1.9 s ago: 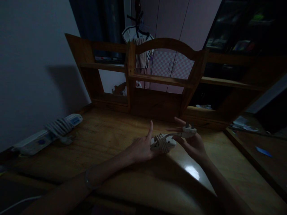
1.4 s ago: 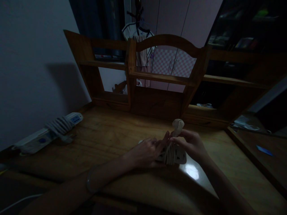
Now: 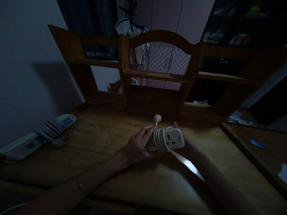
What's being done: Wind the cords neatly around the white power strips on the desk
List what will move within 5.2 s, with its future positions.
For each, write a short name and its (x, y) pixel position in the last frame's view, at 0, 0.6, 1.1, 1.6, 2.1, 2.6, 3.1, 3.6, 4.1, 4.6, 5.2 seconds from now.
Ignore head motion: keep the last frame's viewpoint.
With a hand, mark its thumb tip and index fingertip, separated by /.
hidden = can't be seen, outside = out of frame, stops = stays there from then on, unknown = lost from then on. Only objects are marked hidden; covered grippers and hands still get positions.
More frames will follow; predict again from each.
white power strip with cream cord: (161, 140) (158, 133) (159, 137) (149, 132) (145, 135) (144, 138) (147, 141) stops
left hand: (162, 155)/(158, 127) (161, 146)/(154, 120) (160, 149)/(154, 122) (155, 139)/(153, 127) (142, 124)/(156, 132) (144, 125)/(155, 135) (146, 129)/(157, 139) (146, 129)/(157, 141) (144, 127)/(156, 142) (143, 126)/(157, 142) (141, 123)/(158, 135)
right hand: (175, 123)/(162, 133) (160, 141)/(161, 132) (161, 150)/(164, 132) (166, 144)/(168, 131) (178, 131)/(178, 121) (164, 140)/(170, 122) (162, 139)/(165, 125) (164, 138)/(164, 129) (164, 139)/(164, 126) (165, 139)/(162, 128) (167, 142)/(161, 131)

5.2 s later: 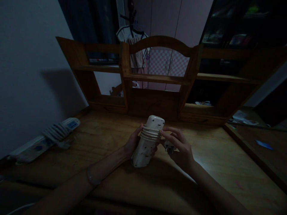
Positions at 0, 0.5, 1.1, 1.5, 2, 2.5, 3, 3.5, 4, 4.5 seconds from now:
white power strip with cream cord: (148, 142) (148, 144) (148, 143) (148, 141) (146, 141) (147, 141) (150, 141) (153, 142) (158, 142) (162, 143)
left hand: (142, 125)/(159, 136) (142, 125)/(161, 141) (144, 125)/(160, 138) (140, 124)/(158, 137) (141, 125)/(158, 135) (142, 125)/(157, 135) (143, 126)/(158, 136) (148, 128)/(161, 134) (151, 131)/(155, 126) (150, 130)/(159, 132)
right hand: (168, 144)/(161, 133) (167, 143)/(161, 132) (166, 141)/(161, 130) (164, 138)/(165, 126) (167, 140)/(163, 130) (165, 139)/(161, 128) (165, 135)/(162, 130) (153, 147)/(164, 126) (158, 144)/(164, 125) (160, 140)/(162, 130)

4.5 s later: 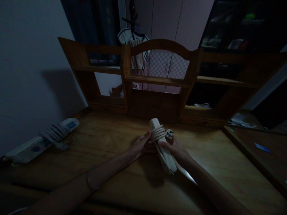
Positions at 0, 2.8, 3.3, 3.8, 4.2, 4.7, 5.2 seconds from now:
white power strip with cream cord: (162, 145) hidden (194, 134) (191, 133) (194, 134) stops

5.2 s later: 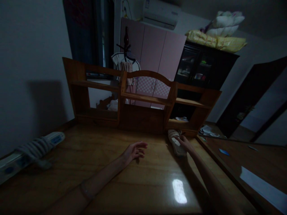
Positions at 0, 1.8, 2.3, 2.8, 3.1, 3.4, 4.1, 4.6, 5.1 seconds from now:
white power strip with blue labels and grey cord: (27, 157) hidden hidden (148, 142) (150, 140) (152, 141) (151, 144) stops
right hand: (176, 137)/(178, 136) (157, 155)/(154, 157) (156, 155)/(154, 153) (148, 151)/(145, 147) (152, 149)/(147, 149) (154, 147)/(149, 151) (176, 148)/(177, 137) (177, 146)/(181, 141) (176, 147)/(180, 140)

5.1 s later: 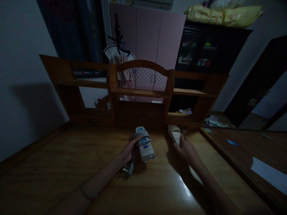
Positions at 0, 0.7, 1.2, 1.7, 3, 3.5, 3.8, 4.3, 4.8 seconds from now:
right hand: (175, 143)/(180, 136) (172, 143)/(180, 133) (175, 142)/(180, 137) (174, 142)/(181, 137) (174, 141)/(180, 141) stops

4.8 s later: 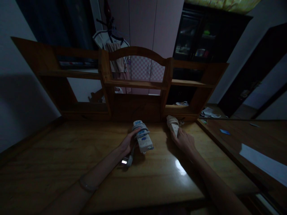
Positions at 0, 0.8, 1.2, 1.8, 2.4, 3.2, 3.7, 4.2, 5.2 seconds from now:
white power strip with blue labels and grey cord: (143, 137) (143, 136) (143, 136) (143, 136) (143, 137) (143, 137) (143, 137) (141, 136) (149, 129)
left hand: (140, 130)/(144, 130) (140, 130)/(144, 130) (141, 130)/(145, 130) (141, 130)/(144, 130) (141, 130)/(144, 130) (140, 130)/(144, 130) (140, 130)/(144, 130) (139, 129)/(143, 130) (144, 137)/(141, 125)
right hand: (172, 132)/(179, 133) (171, 133)/(179, 127) (169, 135)/(179, 125) (167, 133)/(177, 123) (167, 133)/(176, 122) (167, 133)/(173, 122) (167, 132)/(166, 124) (149, 135)/(148, 124) (153, 134)/(154, 126)

